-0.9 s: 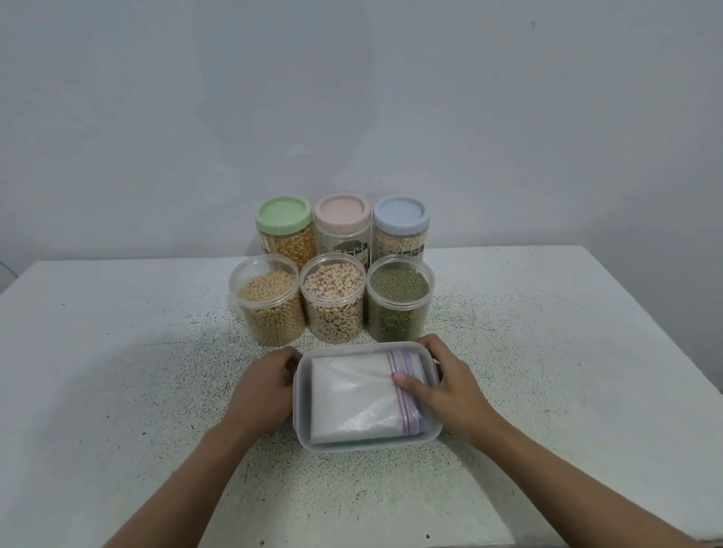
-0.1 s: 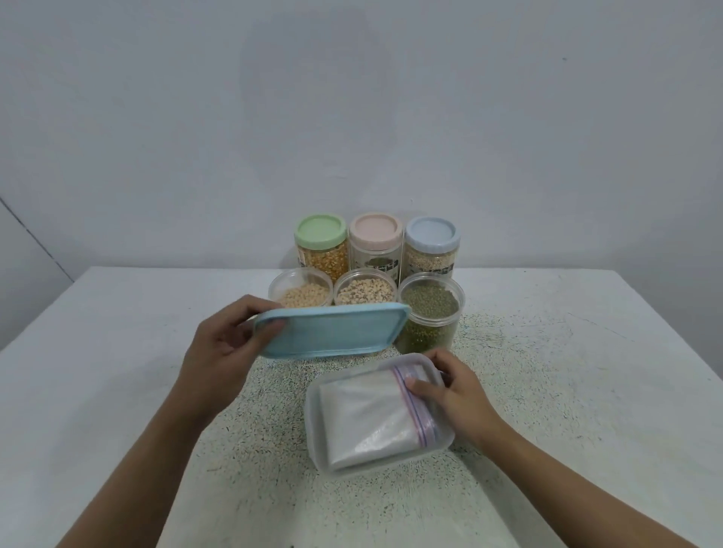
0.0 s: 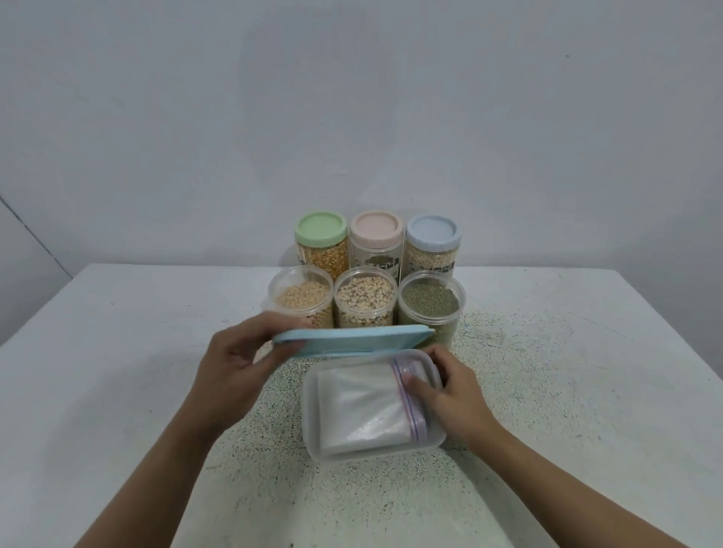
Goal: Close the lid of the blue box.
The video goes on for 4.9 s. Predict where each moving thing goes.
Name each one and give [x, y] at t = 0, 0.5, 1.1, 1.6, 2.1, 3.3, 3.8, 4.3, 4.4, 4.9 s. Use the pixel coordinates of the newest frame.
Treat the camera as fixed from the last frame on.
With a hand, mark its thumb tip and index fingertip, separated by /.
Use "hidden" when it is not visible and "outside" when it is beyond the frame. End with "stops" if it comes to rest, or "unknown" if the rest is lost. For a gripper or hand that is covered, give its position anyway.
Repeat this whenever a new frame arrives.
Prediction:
light blue rectangular lid: [354, 340] [381, 381] [380, 394] [373, 388] [370, 401] [374, 402] [377, 404] [393, 415] [400, 420] [485, 396]
clear plastic box holding a zip bag: [373, 406] [382, 419] [382, 421] [376, 419] [370, 418] [374, 416] [376, 419] [393, 427] [399, 432] [480, 408]
left hand: [302, 344]/[309, 334] [323, 426]/[342, 406] [367, 416]/[380, 372] [329, 346]/[333, 351] [331, 358]/[328, 358] [324, 354]/[333, 364] [323, 357]/[336, 358] [353, 375]/[352, 390] [359, 382]/[353, 396] [441, 385]/[432, 395]
right hand: [403, 374]/[411, 363] [424, 373]/[412, 355] [397, 358]/[420, 348] [418, 362]/[416, 350] [414, 369]/[415, 349] [423, 351]/[420, 366] [423, 352]/[420, 363] [428, 356]/[429, 364] [433, 354]/[450, 379] [506, 363]/[530, 355]

